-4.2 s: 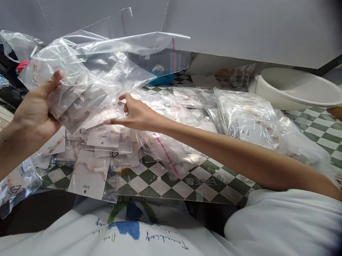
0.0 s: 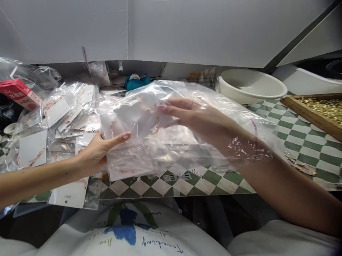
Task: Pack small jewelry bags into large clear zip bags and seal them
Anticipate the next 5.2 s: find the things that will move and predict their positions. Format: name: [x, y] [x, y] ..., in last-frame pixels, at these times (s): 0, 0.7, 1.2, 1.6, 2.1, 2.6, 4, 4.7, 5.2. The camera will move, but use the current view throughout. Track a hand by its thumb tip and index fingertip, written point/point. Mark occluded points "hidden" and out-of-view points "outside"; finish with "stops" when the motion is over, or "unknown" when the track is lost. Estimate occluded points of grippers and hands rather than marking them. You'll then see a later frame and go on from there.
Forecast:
large clear zip bag filled with jewelry cards: [166, 132] [162, 135] [167, 135] [163, 128] [193, 111] [172, 79] [155, 143] [176, 114] [195, 108]
left hand: [134, 133]/[121, 127] [144, 134]/[138, 130] [127, 111]/[131, 120] [126, 108]/[127, 116] [151, 108]/[156, 114] [156, 89]/[150, 92] [121, 114]/[126, 114] [147, 164]/[147, 151] [148, 156]/[153, 137]
right hand: [154, 105]/[155, 111] [137, 112]/[154, 123] [137, 119]/[141, 115] [153, 115]/[145, 107] unknown

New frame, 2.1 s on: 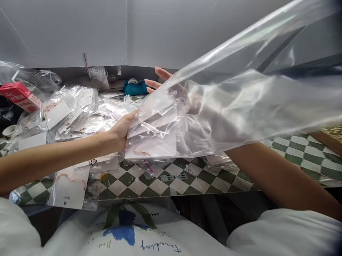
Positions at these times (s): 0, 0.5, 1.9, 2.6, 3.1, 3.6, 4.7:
large clear zip bag filled with jewelry cards: [187, 114] [168, 85] [153, 144] [171, 117] [189, 111] [186, 138] [148, 146]
left hand: [149, 111]/[154, 117] [153, 94]/[147, 96] [121, 117]/[125, 116] [145, 164]/[145, 152] [146, 156]/[151, 138] [140, 151]/[162, 145] [120, 109]/[123, 107]

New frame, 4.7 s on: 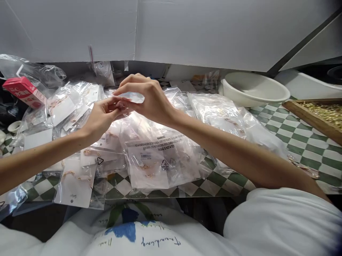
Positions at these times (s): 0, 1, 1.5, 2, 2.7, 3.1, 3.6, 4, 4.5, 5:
large clear zip bag filled with jewelry cards: [158, 146] [152, 141] [149, 136] [156, 138] [162, 145] [173, 156] [168, 159] [166, 158] [167, 158] [160, 158]
left hand: [128, 106]/[131, 104] [124, 110]/[127, 104] [119, 103]/[123, 97] [123, 132]/[123, 126] [124, 134]/[123, 129] [106, 117]/[129, 141] [125, 160]/[127, 135] [126, 162]/[129, 135] [122, 134]/[121, 117] [158, 184]/[154, 140]
right hand: [116, 101]/[113, 101] [241, 16]/[238, 31] [178, 108]/[175, 114] [183, 118]/[184, 118] [200, 133]/[203, 127] [261, 128]/[233, 165] [211, 163]/[230, 156] [208, 160]/[229, 157] [232, 149]/[232, 136] [157, 172]/[152, 139]

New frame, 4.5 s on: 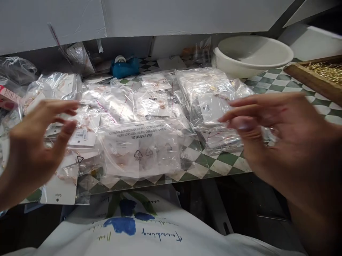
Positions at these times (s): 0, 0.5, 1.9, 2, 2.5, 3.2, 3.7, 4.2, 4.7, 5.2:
large clear zip bag filled with jewelry cards: [143, 148] [141, 148] [213, 94] [202, 87] [243, 102] stops
small jewelry bag with white card: [153, 104] [153, 104] [153, 104] [153, 104] [149, 104] [143, 85] [95, 87] [74, 93] hidden hidden
large clear zip bag with pink strip: hidden hidden hidden hidden hidden hidden hidden [144, 118] [171, 33] [144, 95]
small jewelry bag with rose-gold bracelet: [61, 183] [61, 183] [56, 183] [57, 178] [62, 160] [68, 173] stops
left hand: [88, 130]/[89, 111] [141, 174]/[135, 130] [88, 198]/[95, 169] [85, 188]/[92, 166] [89, 162]/[104, 149] [123, 138]/[107, 103] [80, 97]/[71, 99] unknown
right hand: [208, 130]/[209, 115] [139, 163]/[132, 130] [204, 105]/[211, 77] [188, 113]/[189, 87] [143, 104]/[147, 100] [158, 56]/[169, 66] [143, 86]/[148, 76] [120, 131]/[121, 109] outside/[190, 31] outside/[209, 10]

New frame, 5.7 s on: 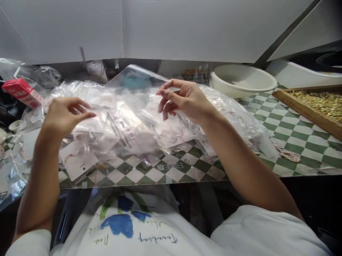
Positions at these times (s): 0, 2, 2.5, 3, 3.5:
large clear zip bag with pink strip: [131, 110] [144, 115] [114, 108] [110, 111] [108, 111]
small jewelry bag with bracelet card: hidden hidden [160, 115] [162, 116] [170, 91]
left hand: [96, 113]/[89, 104] [67, 104]/[84, 104] [137, 135]/[127, 113] [109, 119]/[113, 119] [97, 106]/[98, 108]
right hand: [156, 93]/[160, 98] [189, 70]/[185, 73] [147, 107]/[142, 109] [147, 127]/[148, 103] [176, 91]/[174, 98]

